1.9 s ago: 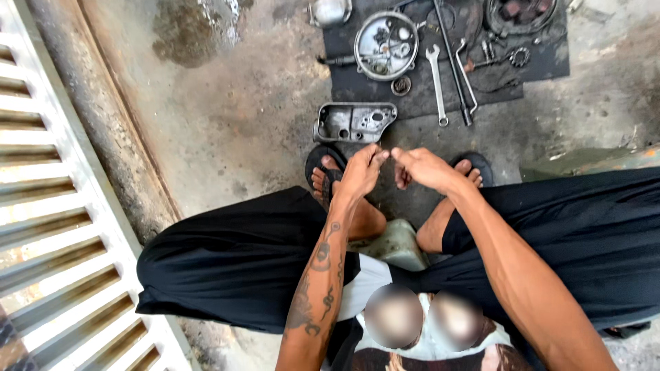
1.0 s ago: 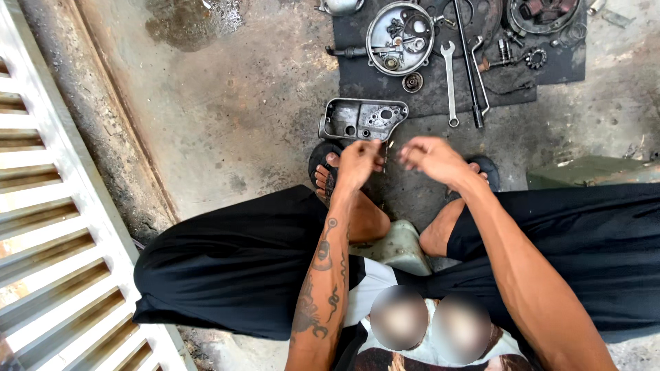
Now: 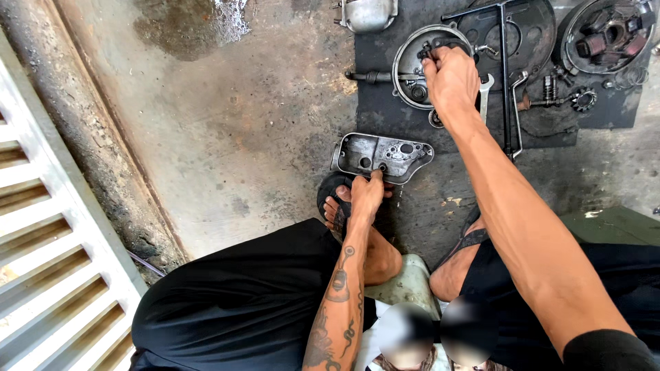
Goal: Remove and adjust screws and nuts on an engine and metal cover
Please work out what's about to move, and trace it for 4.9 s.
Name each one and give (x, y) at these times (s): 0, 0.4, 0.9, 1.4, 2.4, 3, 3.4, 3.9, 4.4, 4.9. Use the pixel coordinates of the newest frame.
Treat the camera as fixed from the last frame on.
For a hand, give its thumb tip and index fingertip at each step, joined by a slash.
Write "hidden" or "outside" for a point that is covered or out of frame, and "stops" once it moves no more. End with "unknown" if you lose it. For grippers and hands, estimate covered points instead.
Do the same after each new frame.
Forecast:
oblong grey metal cover: (383, 159) (378, 160) (385, 166) (395, 202) (389, 155) (380, 150) (372, 157) (391, 169) stops
small metal screw: hidden hidden hidden hidden hidden (423, 119) (383, 184) (393, 186) stops
left hand: (378, 171)/(389, 185) (371, 170)/(379, 175) (370, 172)/(358, 158) (375, 194)/(377, 184) (375, 153)/(370, 153) (369, 149)/(364, 145) (367, 169)/(359, 164) (389, 183)/(376, 172) (390, 181)/(382, 173) (383, 180)/(379, 175)
right hand: (431, 61)/(434, 58) (438, 93)/(432, 85) (422, 159)/(407, 165) (415, 188)/(390, 194) (431, 96)/(439, 93) (424, 123)/(427, 111) (386, 192)/(386, 183) (391, 189)/(389, 178) (395, 194)/(402, 180) (405, 203)/(397, 190)

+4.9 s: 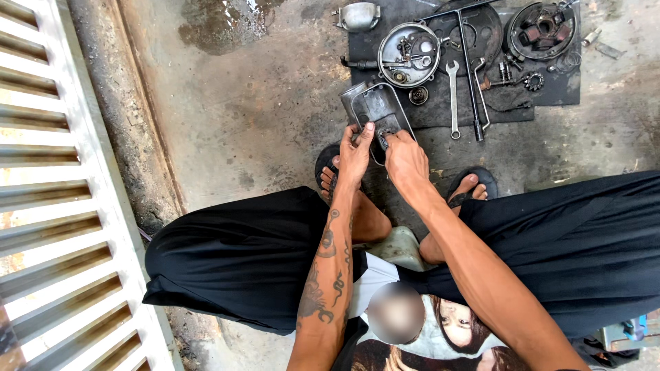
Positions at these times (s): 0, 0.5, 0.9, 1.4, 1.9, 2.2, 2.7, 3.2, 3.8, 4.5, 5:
oblong grey metal cover: (379, 117) (380, 119) (380, 120) (383, 124) (383, 125) (383, 126) (384, 126) (384, 126) (376, 96) outside (368, 117)
left hand: (371, 126)/(369, 129) (378, 129)/(373, 131) (380, 129)/(372, 131) (384, 130)/(375, 133) (388, 134)/(376, 139) (385, 134)/(375, 140) (387, 134)/(375, 140) (387, 135)/(375, 140) (377, 93)/(364, 111) outside (358, 117)/(351, 115)
right hand: (391, 149)/(384, 141) (387, 141)/(390, 138) (392, 143)/(393, 144) (382, 141)/(388, 144) (387, 147)/(393, 145) (388, 148)/(395, 143) (389, 149)/(394, 150) (387, 148)/(390, 150) (412, 107)/(403, 99) (467, 36)/(460, 41) (430, 94)/(432, 80)

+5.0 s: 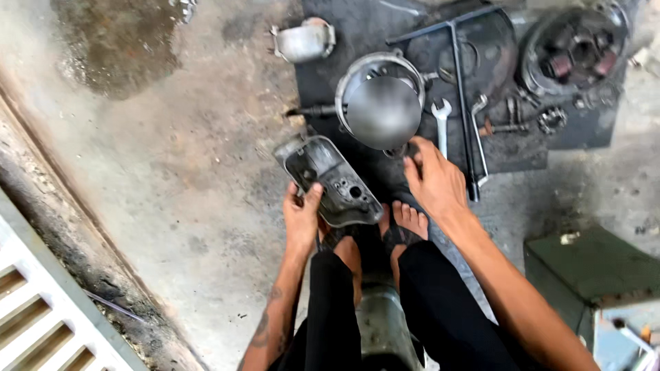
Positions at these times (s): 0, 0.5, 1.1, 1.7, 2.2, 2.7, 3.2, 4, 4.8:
oblong grey metal cover: (330, 181) (330, 174) (332, 175) (331, 175) (333, 184) (340, 178) (340, 177) stops
left hand: (318, 186)/(309, 178) (315, 179)/(315, 179) (317, 179)/(314, 179) (318, 178)/(314, 178) (318, 187)/(315, 183) (332, 191)/(328, 186) (334, 187)/(331, 185) (341, 189)/(333, 185) (332, 184)/(328, 188)
right hand: (407, 161)/(410, 139) (369, 133)/(361, 120) (368, 133)/(366, 124) (363, 132)/(362, 121) (365, 159)/(360, 154) (355, 200)/(353, 189) (361, 198)/(358, 194) (361, 193)/(360, 185) (396, 132)/(394, 118)

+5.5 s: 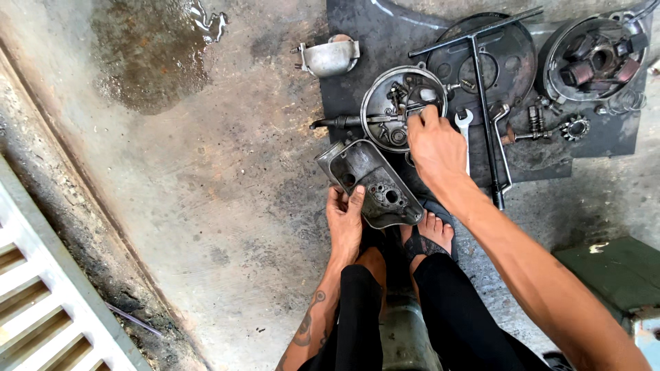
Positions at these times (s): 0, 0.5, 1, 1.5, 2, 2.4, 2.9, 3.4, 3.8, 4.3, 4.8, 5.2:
oblong grey metal cover: (371, 184) (370, 185) (372, 185) (365, 182) (364, 177) (363, 175) (363, 177) (366, 182) (345, 184) (355, 176) (361, 180) (366, 182)
small metal nut: hidden hidden (410, 154) (385, 189) (383, 187) (382, 186) (380, 185) (381, 185) hidden hidden hidden hidden
left hand: (361, 188)/(354, 191) (362, 189)/(353, 193) (362, 190)/(353, 193) (360, 189)/(353, 192) (362, 190)/(354, 192) (361, 190)/(353, 190) (361, 191)/(354, 187) (362, 192)/(354, 182) (333, 187)/(336, 180) (338, 179)/(337, 177) (342, 184)/(342, 184) (350, 186)/(349, 182)
right hand: (413, 129)/(414, 125) (412, 133)/(419, 130) (408, 159)/(413, 149) (388, 194)/(384, 184) (379, 194)/(378, 183) (377, 199)/(381, 183) (380, 206)/(382, 190) (384, 215)/(377, 194) (380, 202)/(370, 189) (406, 151)/(406, 128) (424, 133)/(426, 120) (443, 117)/(454, 95)

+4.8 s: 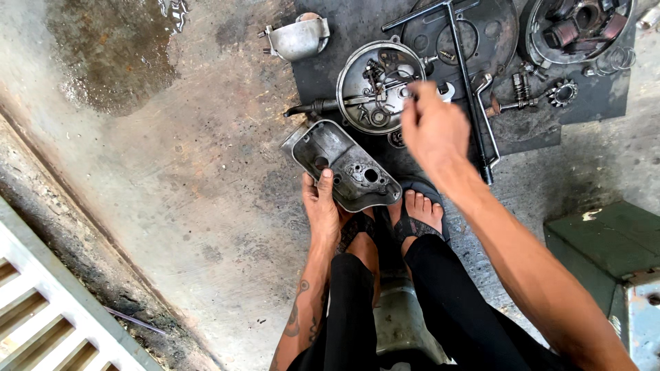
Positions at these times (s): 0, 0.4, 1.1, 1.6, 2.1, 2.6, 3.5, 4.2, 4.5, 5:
oblong grey metal cover: (343, 166) (347, 168) (348, 168) (348, 167) (346, 156) (336, 160) (343, 154) (369, 159) (370, 158) (378, 133)
left hand: (324, 172)/(324, 171) (332, 173)/(330, 169) (333, 173)/(329, 171) (332, 173)/(328, 171) (325, 160)/(321, 156) (319, 165)/(316, 162) (327, 158)/(323, 154) (356, 158)/(349, 150) (359, 158)/(352, 148) (358, 139)/(349, 127)
right hand: (402, 111)/(403, 98) (421, 92)/(430, 68) (428, 81)/(432, 71) (424, 101)/(425, 88) (409, 148)/(401, 139) (406, 165)/(398, 158) (413, 151)/(405, 144) (415, 123)/(384, 141) (407, 122)/(381, 140) (413, 106)/(389, 130)

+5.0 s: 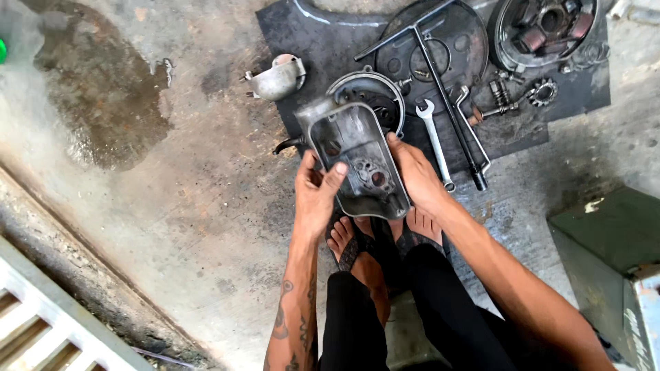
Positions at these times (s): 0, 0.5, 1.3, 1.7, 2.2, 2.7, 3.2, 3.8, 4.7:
oblong grey metal cover: (356, 160) (364, 157) outside outside outside outside outside outside outside
left hand: (338, 167)/(330, 156) (356, 158)/(350, 144) outside outside outside unknown
right hand: (382, 133)/(366, 156) (395, 130)/(375, 148) outside outside outside outside outside outside outside

